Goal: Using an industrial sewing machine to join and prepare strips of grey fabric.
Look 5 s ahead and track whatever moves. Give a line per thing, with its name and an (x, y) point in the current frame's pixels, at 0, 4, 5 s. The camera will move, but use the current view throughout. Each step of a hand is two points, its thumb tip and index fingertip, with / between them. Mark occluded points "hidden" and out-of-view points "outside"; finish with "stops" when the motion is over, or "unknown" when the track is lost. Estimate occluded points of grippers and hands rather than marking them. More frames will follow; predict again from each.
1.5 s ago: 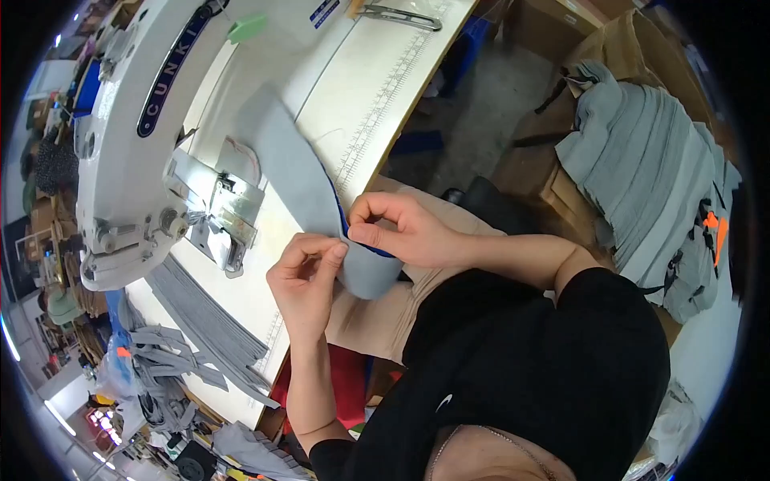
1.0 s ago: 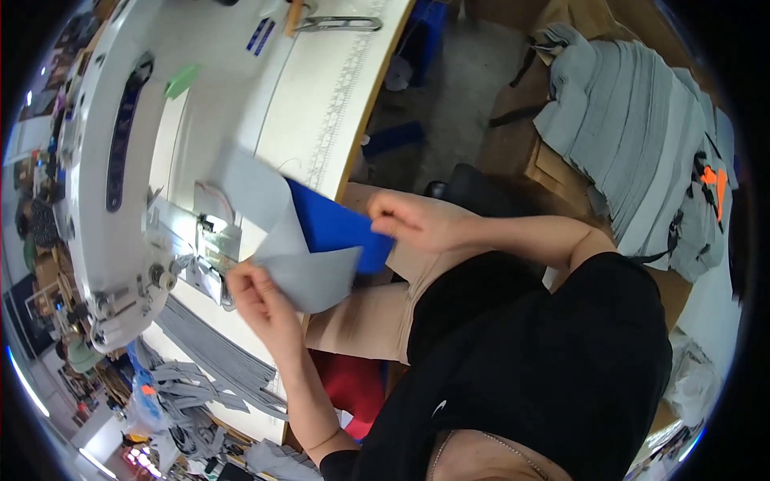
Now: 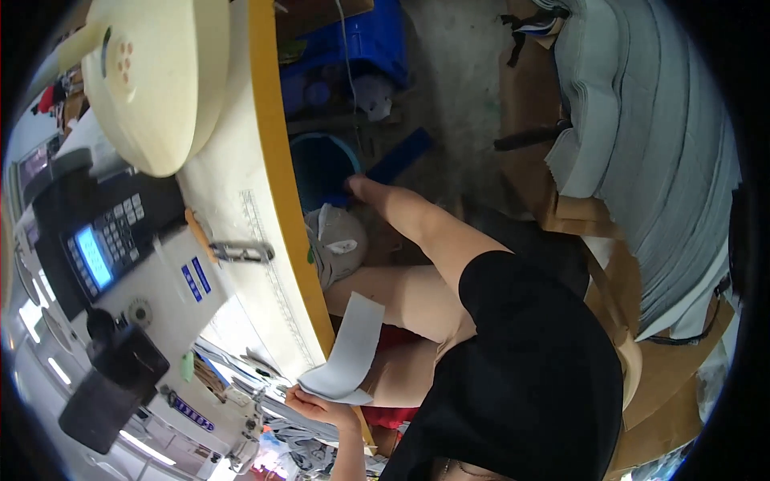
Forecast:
light grey fabric panel: (346, 355) (346, 397) (334, 350)
left hand: (296, 393)/(301, 388) (295, 412)/(302, 407) (294, 398)/(295, 388)
right hand: (346, 181)/(346, 185) (411, 231)/(406, 229) (363, 259)/(366, 257)

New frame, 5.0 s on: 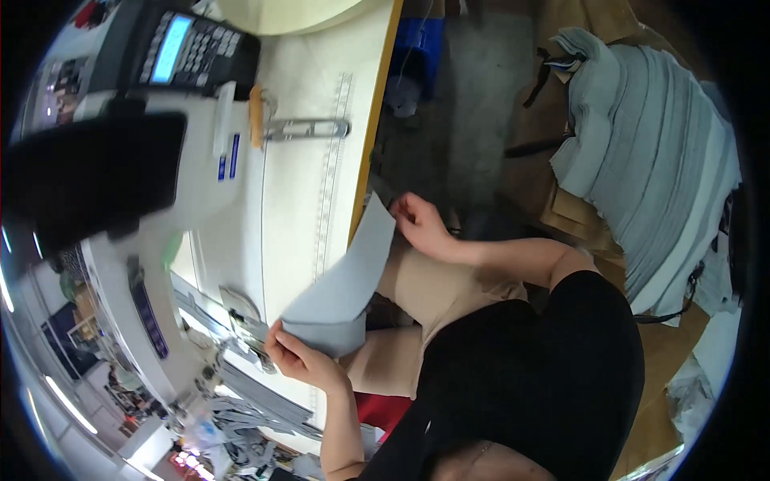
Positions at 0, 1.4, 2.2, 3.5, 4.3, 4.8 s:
light grey fabric panel: (337, 295) (315, 374) (314, 337) (313, 377) (297, 388) (291, 389)
grey zipper: hidden (259, 435) (261, 427) (313, 392) (295, 408) (290, 412)
left hand: (277, 335)/(280, 324) (329, 387)/(326, 374) (249, 428)/(253, 421) (334, 391)/(337, 388) (295, 377)/(293, 369) (292, 386)/(285, 375)
right hand: (393, 215)/(395, 215) (309, 374)/(304, 362) (290, 334)/(298, 322) (311, 371)/(309, 363) (287, 391)/(278, 390) (282, 396)/(282, 390)

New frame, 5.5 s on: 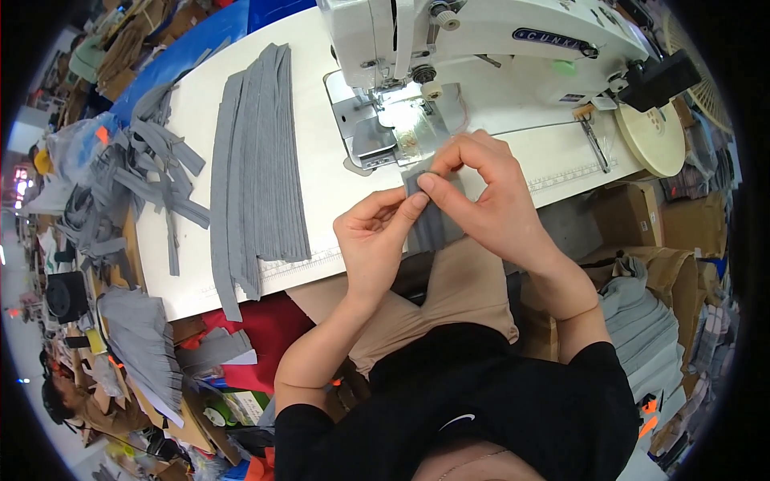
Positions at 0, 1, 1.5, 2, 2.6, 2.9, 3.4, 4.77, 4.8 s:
light grey fabric panel: (443, 216) (457, 206) (446, 206) (447, 199) (454, 192) (453, 192) (455, 195) (439, 142) (439, 142)
grey zipper: (430, 219) (431, 206) (421, 206) (424, 199) (432, 196) (432, 194) (434, 199) (412, 128) (412, 128)
narrow grey fabric strip: hidden hidden hidden hidden hidden hidden (290, 153) (420, 199) (420, 199)
left hand: (418, 199)/(415, 187) (426, 182)/(432, 174) (412, 182)/(402, 163) (406, 185)/(399, 172) (401, 180)/(396, 167) (349, 115)/(356, 104) (287, 113)/(283, 94) (394, 167)/(388, 168) (402, 171)/(397, 170)
right hand: (431, 179)/(443, 178) (446, 157)/(451, 155) (413, 143)/(426, 140) (398, 126)/(409, 123) (394, 112)/(422, 97) (396, 112)/(412, 107) (395, 104)/(410, 102) (441, 205)/(446, 178) (438, 197)/(443, 171)

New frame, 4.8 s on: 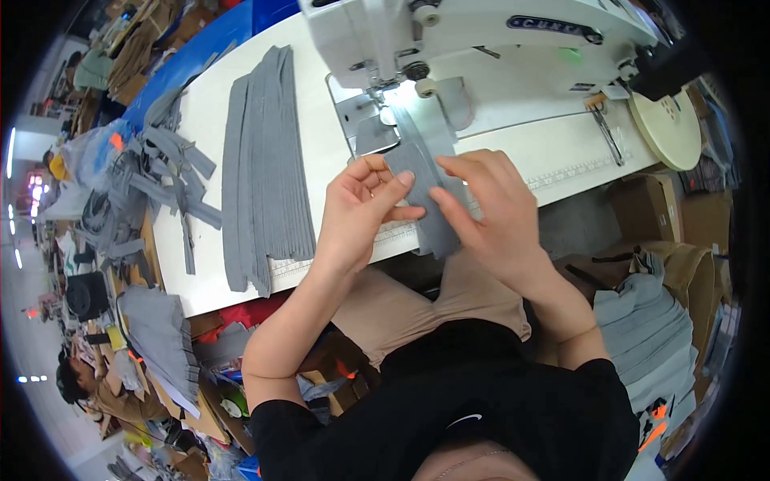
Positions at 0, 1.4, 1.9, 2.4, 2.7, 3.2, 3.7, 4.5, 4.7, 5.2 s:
light grey fabric panel: (439, 138) (439, 138) (442, 225) (444, 223) (446, 225) (447, 229) (447, 232) (449, 181) (451, 188) (451, 188)
grey zipper: (415, 130) (415, 130) (432, 224) (432, 219) (432, 219) (431, 218) (431, 219) (429, 188) (425, 194) (428, 209)
narrow grey fabric strip: (423, 198) (412, 215) (416, 207) (415, 206) (413, 209) (414, 209) (412, 209) (386, 198) (373, 206) (382, 227)
left hand: (405, 171)/(400, 170) (376, 155)/(379, 139) (387, 165)/(391, 142) (375, 141)/(378, 127) (374, 123)/(367, 113) (374, 119)/(364, 109) (373, 115)/(361, 110) (388, 184)/(397, 193) (367, 192)/(382, 200) (363, 237)/(383, 240)
right hand: (441, 196)/(446, 170) (398, 158)/(406, 149) (410, 159)/(419, 148) (406, 148)/(415, 143) (405, 150)/(417, 148) (403, 147)/(419, 147) (401, 138)/(416, 140) (445, 252)/(462, 242) (440, 260)/(459, 253) (437, 282)/(462, 285)

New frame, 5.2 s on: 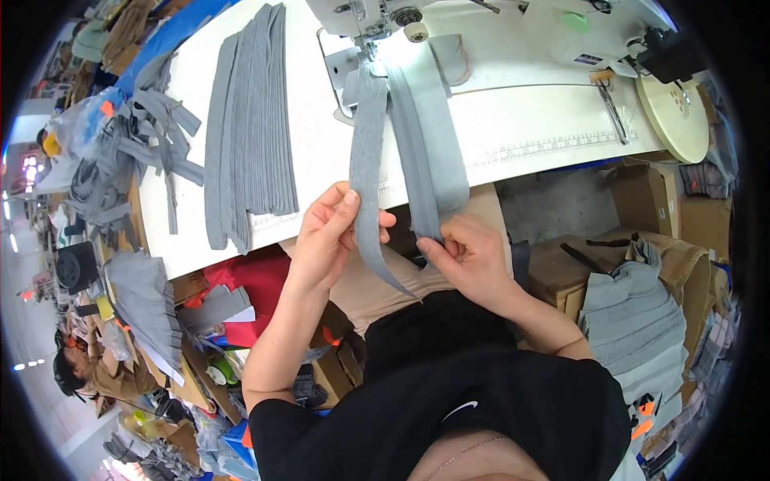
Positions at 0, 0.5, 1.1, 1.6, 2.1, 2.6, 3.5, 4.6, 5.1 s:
light grey fabric panel: (443, 150) (443, 150) (456, 194) (460, 210) (463, 216) (452, 194) (447, 166) (440, 130) (433, 101)
grey zipper: (415, 162) (419, 160) (432, 207) (432, 219) (434, 215) (427, 196) (423, 175) (411, 129) (408, 94)
narrow grey fabric strip: (366, 180) (396, 170) (404, 207) (405, 217) (403, 220) (387, 200) (397, 145) (388, 138) (391, 120)
left hand: (344, 190)/(367, 196) (402, 212)/(409, 219) (424, 255)/(433, 252) (443, 272)/(441, 270) (444, 272)/(443, 268) (425, 216)/(422, 226) (368, 108)/(372, 99) stops
right hand: (424, 244)/(451, 248) (428, 246)/(440, 235) (453, 277)/(459, 273) (456, 285)/(466, 282) (461, 307)/(456, 298) (461, 310)/(451, 304) (453, 304)/(440, 294) (437, 237)/(428, 223) (417, 180)/(413, 167)

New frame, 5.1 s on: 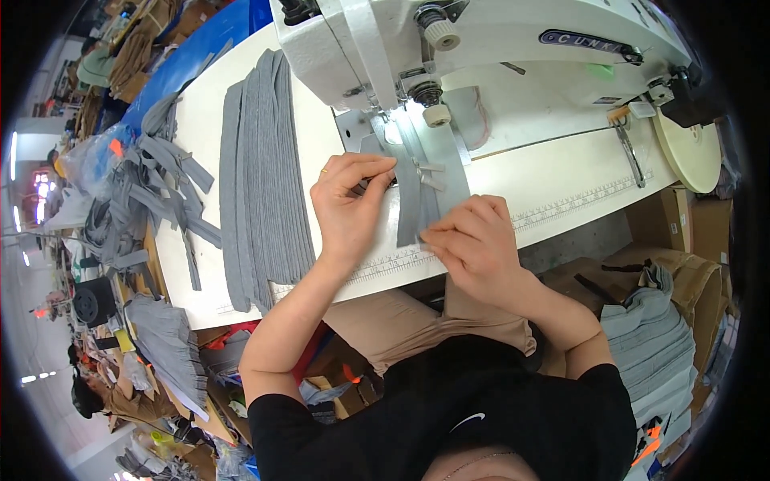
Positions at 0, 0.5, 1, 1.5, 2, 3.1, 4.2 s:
light grey fabric panel: (450, 162) (452, 155) (447, 144) (459, 195) (457, 188) (461, 93) (320, 7)
grey zipper: (425, 162) (420, 149) (417, 140) (429, 184) (429, 181) (408, 138) hidden
narrow grey fabric strip: (408, 186) (407, 185) (407, 175) (405, 171) (405, 181) (396, 140) hidden
left hand: (388, 175)/(391, 166) (389, 173)/(392, 162) (393, 181)/(404, 163) (392, 200)/(418, 176) (389, 184)/(389, 159) (392, 171)/(393, 156) (270, 157)/(270, 147)
right hand: (435, 249)/(432, 239) (438, 235)/(436, 225) (430, 219)/(429, 206) (445, 148)/(441, 137) (443, 140)/(435, 131) (442, 151)/(423, 140) (444, 149)/(432, 138)

